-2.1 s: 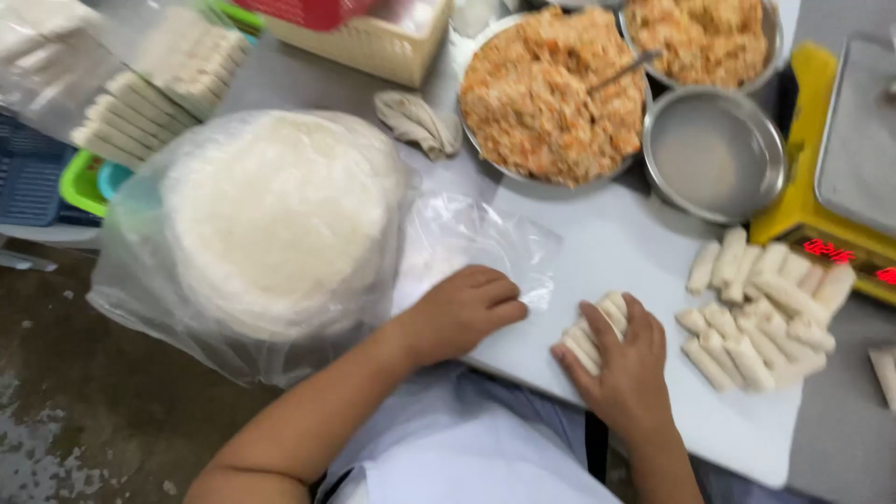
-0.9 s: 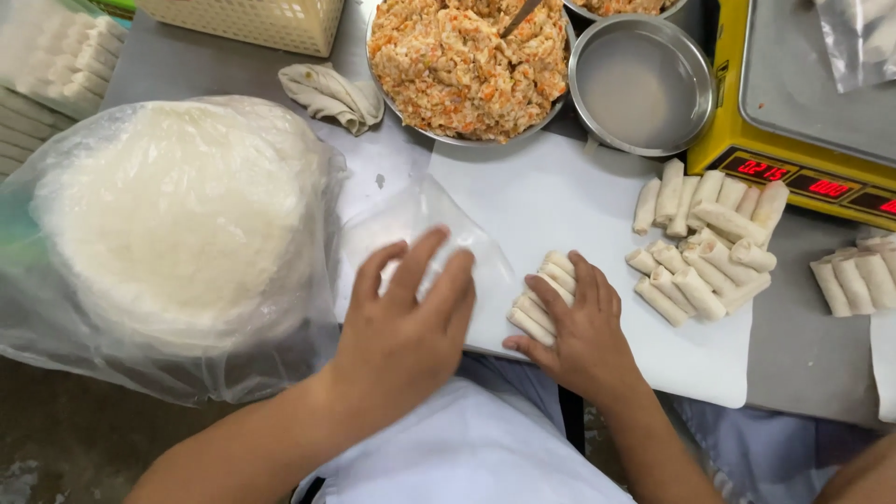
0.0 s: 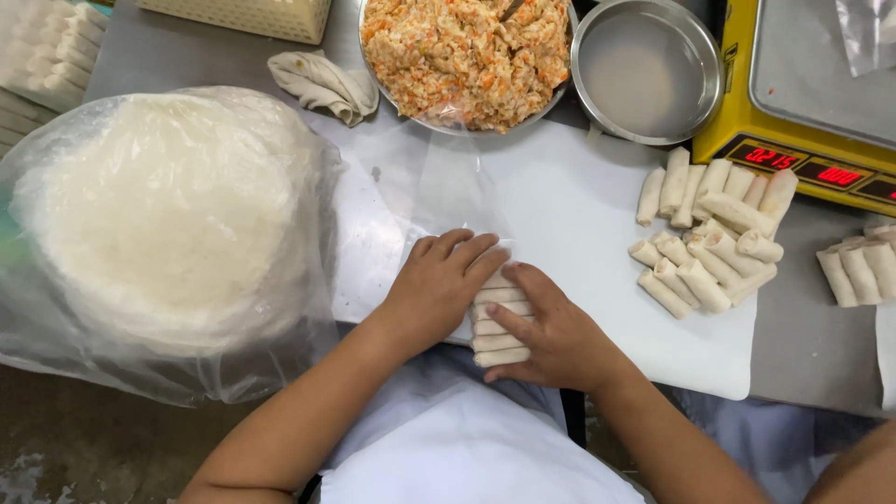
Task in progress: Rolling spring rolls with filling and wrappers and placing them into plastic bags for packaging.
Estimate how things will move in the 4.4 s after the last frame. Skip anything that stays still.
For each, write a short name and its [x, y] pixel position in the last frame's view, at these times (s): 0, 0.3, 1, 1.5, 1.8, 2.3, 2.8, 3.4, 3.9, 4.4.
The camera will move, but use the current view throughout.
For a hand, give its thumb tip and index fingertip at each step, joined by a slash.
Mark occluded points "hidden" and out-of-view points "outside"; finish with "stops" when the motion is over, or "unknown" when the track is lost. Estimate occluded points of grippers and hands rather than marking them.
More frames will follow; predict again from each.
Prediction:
clear plastic bag: [451, 196] [447, 224] [432, 232] [424, 225] [425, 225] [428, 226] [447, 233] [459, 230] [467, 241] [469, 247]
first row of spring rolls: [500, 316] [504, 294] [481, 296] [480, 287] [480, 273] [468, 284] [470, 277] [464, 293] [472, 272] [470, 268]
left hand: [474, 278]/[502, 252] [457, 286]/[478, 282] [447, 300]/[440, 289] [444, 312]/[442, 301] [452, 316]/[456, 300] [443, 327]/[459, 304] [499, 301]/[502, 279] [486, 336]/[476, 277] [464, 336]/[474, 290] [429, 320]/[434, 311]
right hand: [485, 380]/[487, 308] [478, 339]/[518, 291] [452, 336]/[453, 282] [460, 339]/[464, 263] [468, 325]/[508, 294] [525, 303]/[517, 295] [511, 282]/[510, 281] [508, 310]/[506, 310] [522, 317]/[526, 314] [458, 317]/[465, 280]

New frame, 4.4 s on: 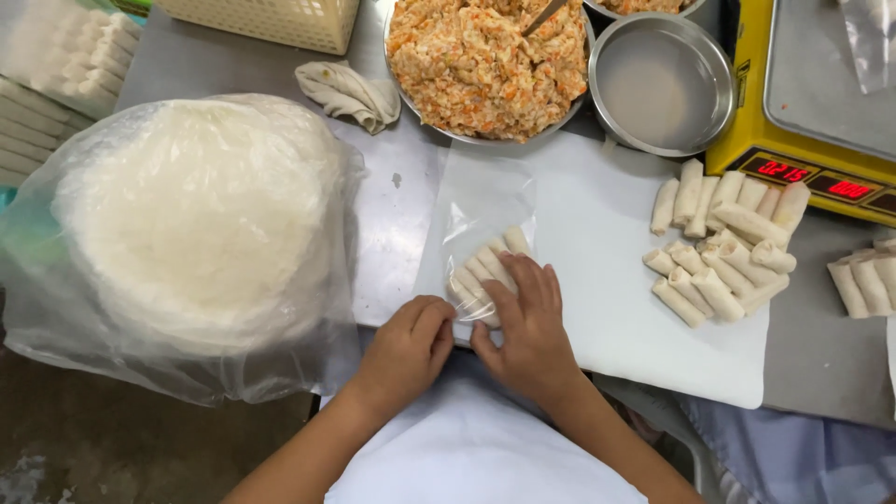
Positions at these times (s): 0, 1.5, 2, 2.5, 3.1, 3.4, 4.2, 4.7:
clear plastic bag: [487, 252] [452, 253] [465, 252] [476, 259] [478, 262] [478, 266] stops
first row of spring rolls: [489, 273] [457, 258] [464, 238] [473, 234] [474, 248] [471, 247] [474, 258] [468, 253]
left hand: [446, 324]/[453, 314] [431, 329]/[452, 285] [485, 264]/[501, 259] [471, 281]/[502, 268] [463, 339]/[478, 334] [478, 331]/[481, 334] [499, 355]/[515, 346] [505, 381]/[503, 372]
right hand: [476, 321]/[484, 284] [473, 303]/[493, 262] [503, 328]/[495, 310] [516, 324]/[519, 289] [502, 375]/[498, 342] [513, 368]/[505, 346] [494, 340]/[469, 317] [477, 349]/[468, 309]

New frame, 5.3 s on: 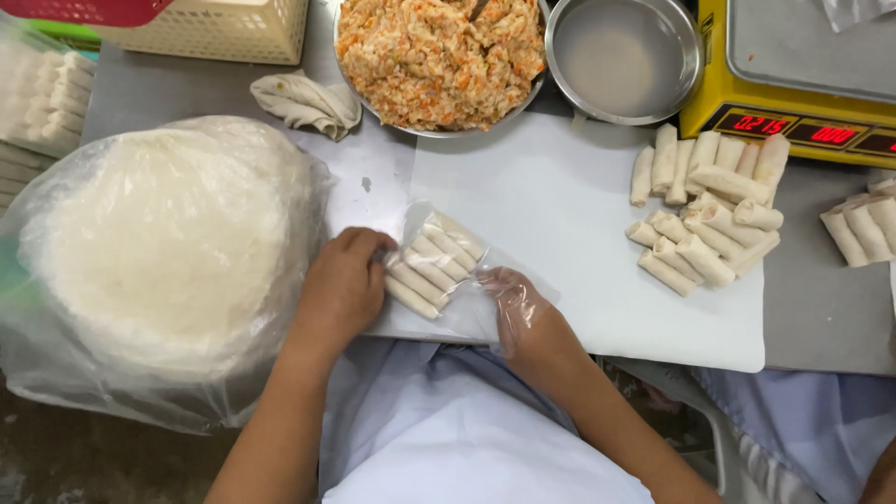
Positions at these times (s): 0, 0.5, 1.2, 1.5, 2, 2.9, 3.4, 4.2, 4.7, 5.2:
clear plastic bag: [459, 277] [453, 273] [438, 270] [435, 270] [440, 275] [455, 273] [458, 279] [462, 277] [446, 279] [445, 285]
first row of spring rolls: [433, 265] [428, 259] [419, 255] [418, 255] [423, 254] [427, 255] [442, 253] [435, 246] [427, 242] [423, 242]
left hand: [375, 264]/[390, 245] [413, 220]/[404, 192] [477, 339]/[479, 345] [486, 350]/[492, 355] [373, 261]/[364, 237] [415, 237]/[414, 211] [439, 239]/[447, 231] [448, 290]/[458, 265] [410, 280]/[438, 260] [442, 285]/[465, 249]
right hand: [499, 308]/[487, 289] [487, 293]/[464, 261] [471, 328]/[451, 312] [458, 344]/[436, 334] [482, 325]/[439, 294] [486, 305]/[459, 256] [478, 319]/[449, 287] [517, 343]/[484, 308] [648, 308]/[633, 287] [658, 282]/[691, 260]

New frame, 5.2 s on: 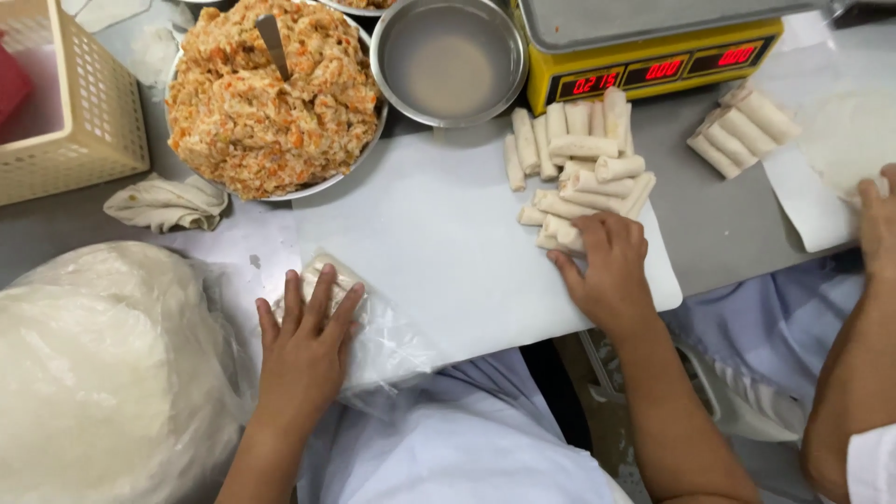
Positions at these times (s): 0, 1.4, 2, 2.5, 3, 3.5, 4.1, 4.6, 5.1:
clear plastic bag: [350, 330] [313, 323] stops
first row of spring rolls: [316, 297] [297, 308] stops
second row of spring rolls: [564, 235] [463, 292] [440, 298] [454, 301] [456, 296] [456, 301] [466, 295] [464, 290] [476, 288]
left hand: [353, 330]/[359, 290] [457, 308]/[451, 288] [426, 287]/[421, 273] [475, 312]/[453, 281] [476, 318]/[455, 257] [471, 314]/[451, 265] [481, 323]/[459, 256] [487, 306]/[454, 253] [491, 312]/[473, 248]
right hand: [553, 255]/[574, 225] [475, 303]/[475, 278] [452, 300]/[449, 284] [493, 283]/[496, 262] [471, 307]/[453, 297] [612, 184]/[623, 164] [477, 306]/[471, 282] [563, 176]/[578, 168] [490, 294]/[484, 277]

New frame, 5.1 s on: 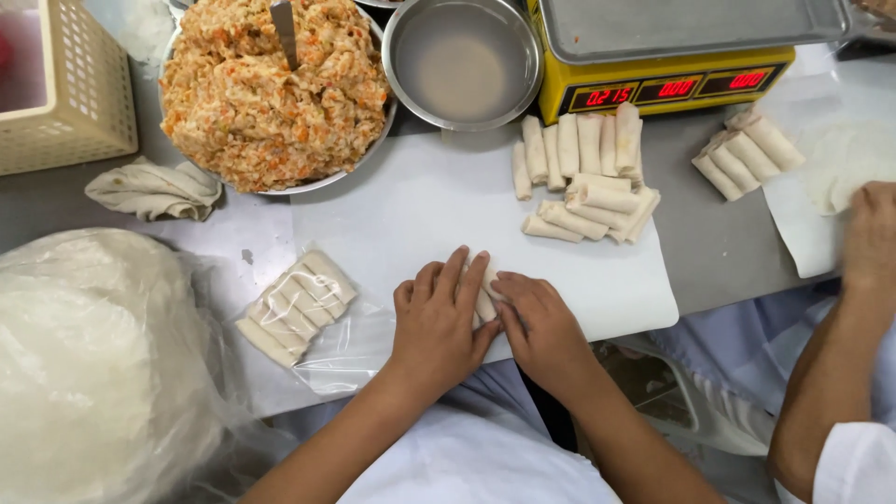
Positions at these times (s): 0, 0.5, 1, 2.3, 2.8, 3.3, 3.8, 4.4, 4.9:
clear plastic bag: [315, 325] [315, 325] [315, 325] [315, 325] [315, 325] [317, 350] [347, 316] [325, 314] [325, 314]
first row of spring rolls: [297, 308] [297, 308] [297, 308] [297, 308] [297, 308] [260, 313] [305, 268] [292, 294] [292, 294]
second row of spring rolls: [483, 298] [484, 296] [478, 291] [467, 297] [452, 306] [465, 299] [445, 287] [467, 277] [459, 280]
left hand: [497, 323]/[483, 257] [505, 320]/[488, 260] [505, 329]/[488, 268] [444, 346]/[429, 286] [413, 293]/[431, 250] [346, 284]/[357, 254] [332, 295]/[332, 267] [454, 261]/[451, 246] [445, 254]/[446, 242]
right hand: [498, 305]/[493, 288] [543, 266]/[536, 261] [599, 221]/[609, 201] [494, 285]/[496, 249] [491, 347]/[483, 304] [461, 348]/[471, 253] [440, 355]/[452, 235] [489, 236]/[487, 210] [475, 254]/[470, 229]

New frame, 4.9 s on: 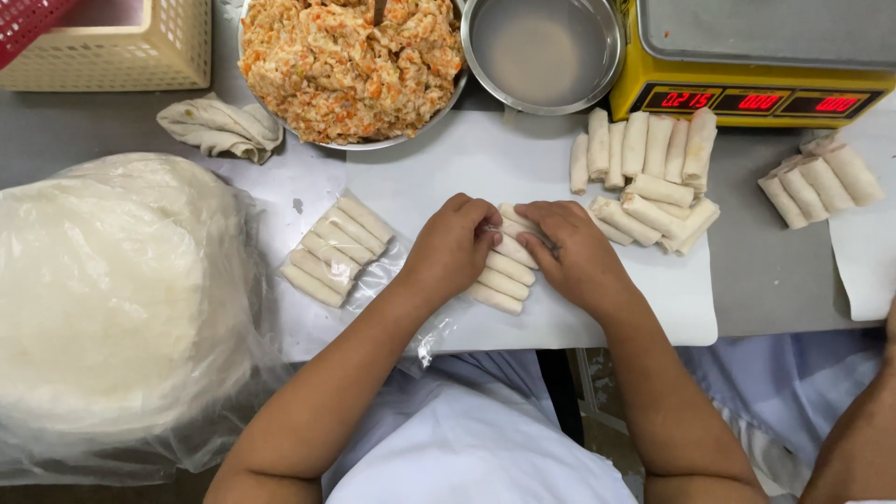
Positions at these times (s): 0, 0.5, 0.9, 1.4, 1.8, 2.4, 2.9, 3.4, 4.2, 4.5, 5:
clear plastic bag: [364, 273] [364, 273] [382, 277] [368, 258] [370, 256] [355, 241] [347, 247] [342, 243] [363, 244] [366, 247] [381, 253]
first row of spring rolls: [336, 249] [336, 249] [345, 241] [330, 210] [320, 207] [313, 218] [313, 218] [313, 218] [333, 200] [331, 202] [351, 204]
second row of spring rolls: [507, 260] [499, 259] [495, 257] [493, 286] [496, 286] [485, 296] [504, 269] stops
left hand: [493, 234]/[494, 223] [449, 275]/[467, 240] [365, 278]/[350, 239] [364, 274]/[340, 215] [368, 239]/[376, 202] [398, 315]/[410, 300] [383, 314]/[407, 297] [358, 318]/[365, 306] [328, 232]/[324, 203] [331, 231]/[322, 199] [354, 187]/[357, 173]
right hand: [523, 238]/[521, 213] [474, 316]/[494, 217] [464, 291]/[492, 211] [465, 325]/[490, 245] [472, 328]/[511, 242] [468, 340]/[482, 263] [436, 351]/[430, 314] [375, 325]/[355, 301] [389, 302]/[342, 251] [385, 279]/[352, 252] [381, 272]/[363, 236]

